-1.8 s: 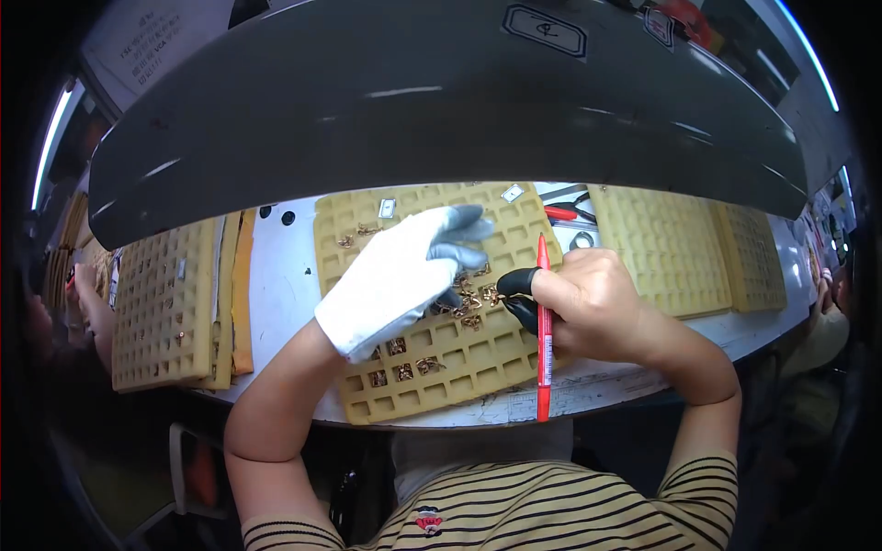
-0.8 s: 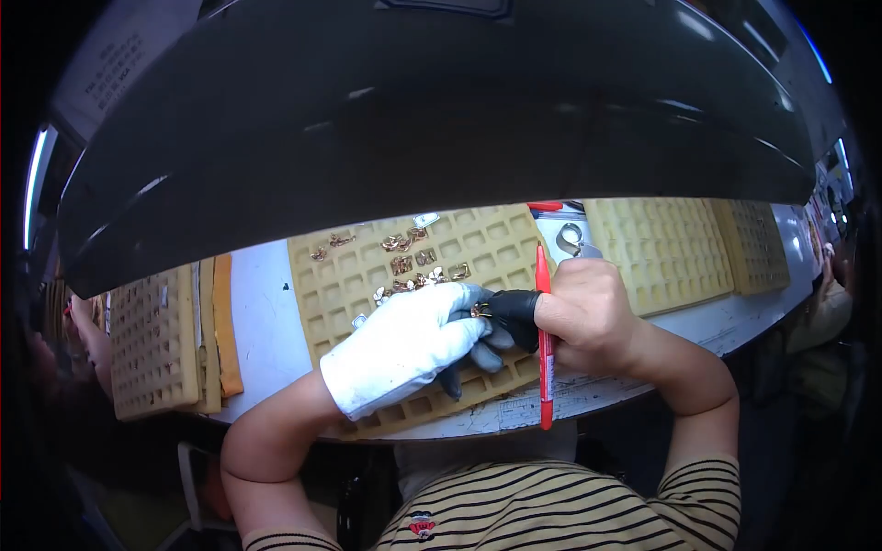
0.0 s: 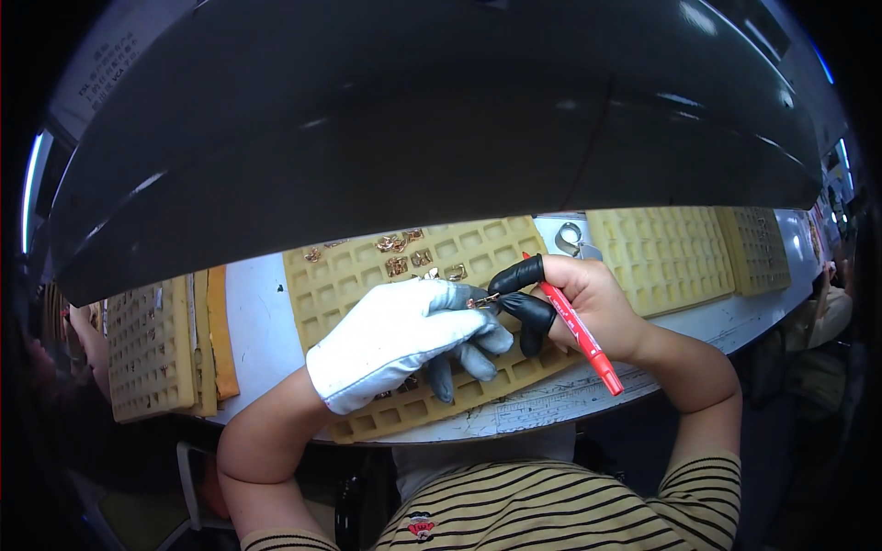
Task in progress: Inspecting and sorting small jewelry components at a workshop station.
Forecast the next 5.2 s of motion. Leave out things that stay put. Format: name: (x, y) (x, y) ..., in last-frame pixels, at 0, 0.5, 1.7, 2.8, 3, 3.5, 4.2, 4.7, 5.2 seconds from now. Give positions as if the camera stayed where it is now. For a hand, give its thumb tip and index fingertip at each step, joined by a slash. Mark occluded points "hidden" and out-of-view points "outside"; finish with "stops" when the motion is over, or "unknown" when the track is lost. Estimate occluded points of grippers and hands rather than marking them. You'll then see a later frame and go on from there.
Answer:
red marker pen: (572, 324) (583, 309) (553, 332) (552, 331) (558, 334) (562, 336) (553, 334) (578, 332) (586, 330)
left hand: (488, 311)/(495, 318) (492, 322)/(496, 329) (485, 315)/(488, 309) (484, 305)/(481, 297) (481, 311)/(474, 292) (474, 312)/(469, 275) (475, 307)/(468, 274) (490, 310)/(483, 315) (495, 310)/(495, 319)
right hand: (507, 313)/(491, 294) (526, 315)/(502, 305) (522, 309)/(546, 307) (533, 313)/(552, 314) (508, 317)/(526, 310) (507, 321)/(509, 310) (520, 312)/(534, 311) (526, 321)/(495, 289) (533, 332)/(494, 296)

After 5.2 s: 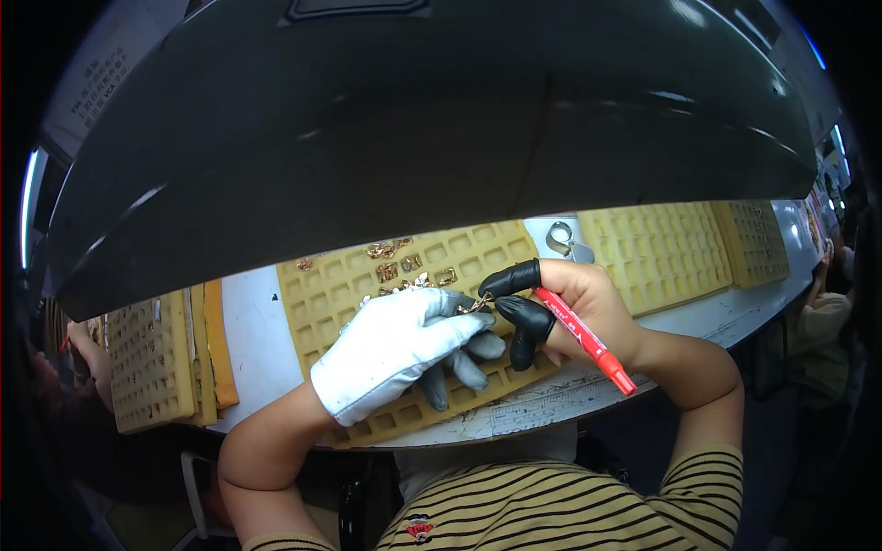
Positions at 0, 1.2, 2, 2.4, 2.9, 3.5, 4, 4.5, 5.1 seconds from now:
red marker pen: (579, 331) (614, 299) (583, 332) (579, 336) (583, 336) (578, 332) (568, 330) stops
left hand: (485, 313)/(487, 322) (489, 310)/(497, 322) (489, 309)/(498, 332) (490, 315)/(500, 334) (494, 315)/(498, 331) (488, 313)/(502, 326) (484, 321)/(485, 322) (466, 319)/(463, 297) (473, 320)/(466, 300)
right hand: (526, 334)/(485, 299) (526, 289)/(515, 260) (523, 326)/(518, 298) (526, 329)/(535, 319) (520, 327)/(533, 320) (531, 314)/(512, 293) (528, 321)/(523, 309) (512, 311)/(499, 295) (533, 316)/(536, 308)

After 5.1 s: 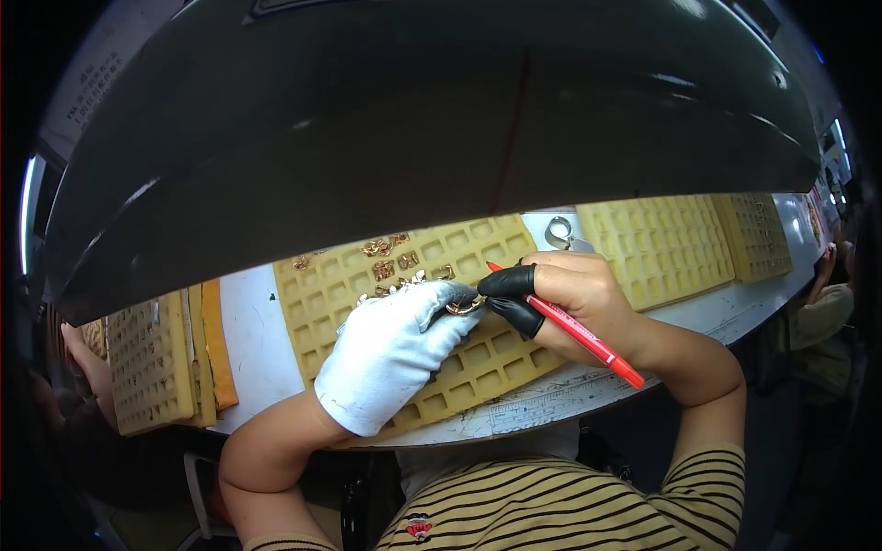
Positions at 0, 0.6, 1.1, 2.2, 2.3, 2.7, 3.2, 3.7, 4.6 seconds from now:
red marker pen: (568, 324) (566, 324) (575, 310) (548, 344) (550, 342) (572, 316) (568, 315) (587, 345) (554, 327)
left hand: (471, 317)/(464, 297) (470, 319)/(462, 301) (465, 321)/(457, 303) (472, 316)/(475, 316) (469, 316)/(474, 310) (477, 321)/(477, 315) (478, 334)/(465, 319) (470, 325)/(461, 320) (467, 322)/(465, 304)
right hand: (533, 312)/(535, 305) (526, 310)/(524, 305) (505, 309)/(505, 302) (528, 331)/(541, 323) (529, 329)/(542, 317) (513, 305)/(492, 288) (514, 310)/(490, 293) (514, 337)/(522, 312) (523, 322)/(513, 301)

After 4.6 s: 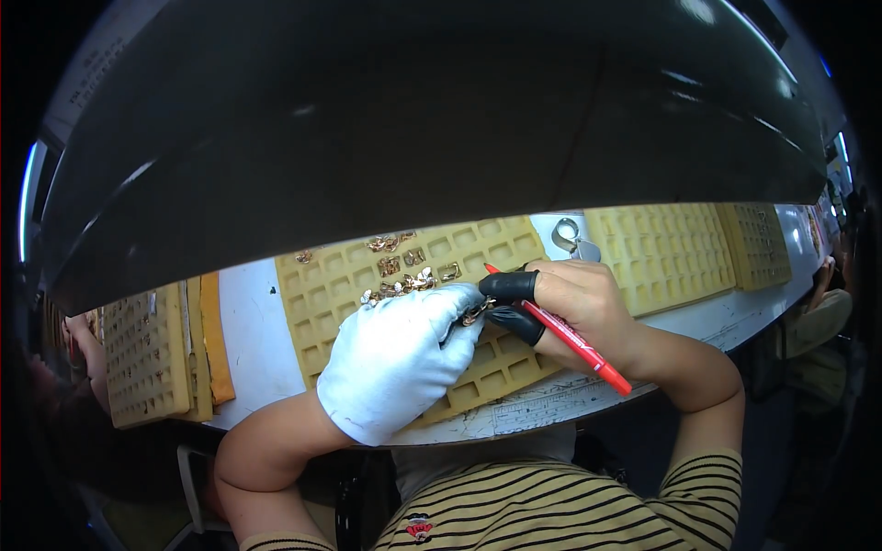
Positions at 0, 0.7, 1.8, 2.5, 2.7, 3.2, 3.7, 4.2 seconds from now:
red marker pen: (560, 328) (565, 328) (566, 330) (566, 317) (571, 311) (584, 303) (583, 305) (585, 296)
small gold jewelry piece: (477, 311) (475, 300) (477, 299) (475, 295) (474, 287) (477, 291) (480, 292) (452, 249)
white work glove: (394, 358) (392, 351) (390, 344) (389, 340) (386, 335) (389, 336) (391, 336) (357, 303)
left hand: (473, 320)/(471, 303) (470, 315)/(463, 282) (478, 310)/(472, 286) (479, 314)/(463, 278) (481, 316)/(464, 274) (471, 305)/(472, 265) (475, 301)/(473, 270) (433, 266)/(427, 234)
right hand: (528, 322)/(519, 301) (530, 318)/(520, 295) (531, 316)/(531, 300) (525, 310)/(504, 292) (514, 306)/(500, 294) (509, 309)/(493, 311) (505, 310)/(490, 305) (520, 292)/(510, 280)

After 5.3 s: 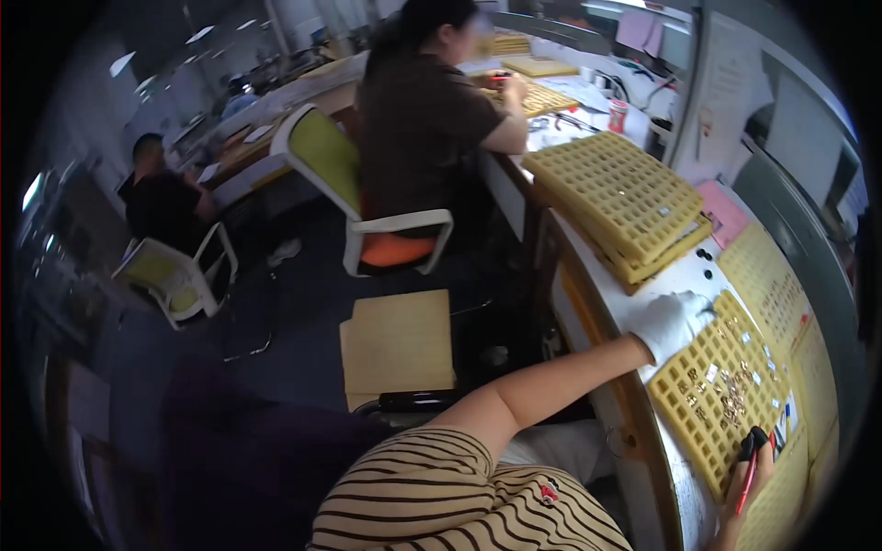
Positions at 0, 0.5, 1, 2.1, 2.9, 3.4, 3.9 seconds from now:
red marker pen: (747, 478) (722, 485) (732, 483) (755, 465) (752, 474) (743, 477) (742, 473)
white work glove: (671, 322) (680, 451) (630, 469) (723, 450) (724, 461) (717, 459) (712, 459)
yellow-edged desk drawer: (606, 406) (606, 406) (606, 406) (602, 417) (561, 429) (554, 432) (554, 432)
left hand: (704, 310)/(698, 303) (703, 490)/(727, 456) (644, 493)/(666, 493) (593, 460)/(606, 444) (563, 370)/(562, 366) (575, 304)/(585, 295) (568, 319)/(577, 308)
right hand: (746, 442)/(748, 435) (733, 454)/(746, 429) (737, 464)/(741, 465) (763, 446)/(763, 448) (762, 450)/(758, 451) (753, 454)/(755, 455) (746, 448)/(751, 457)

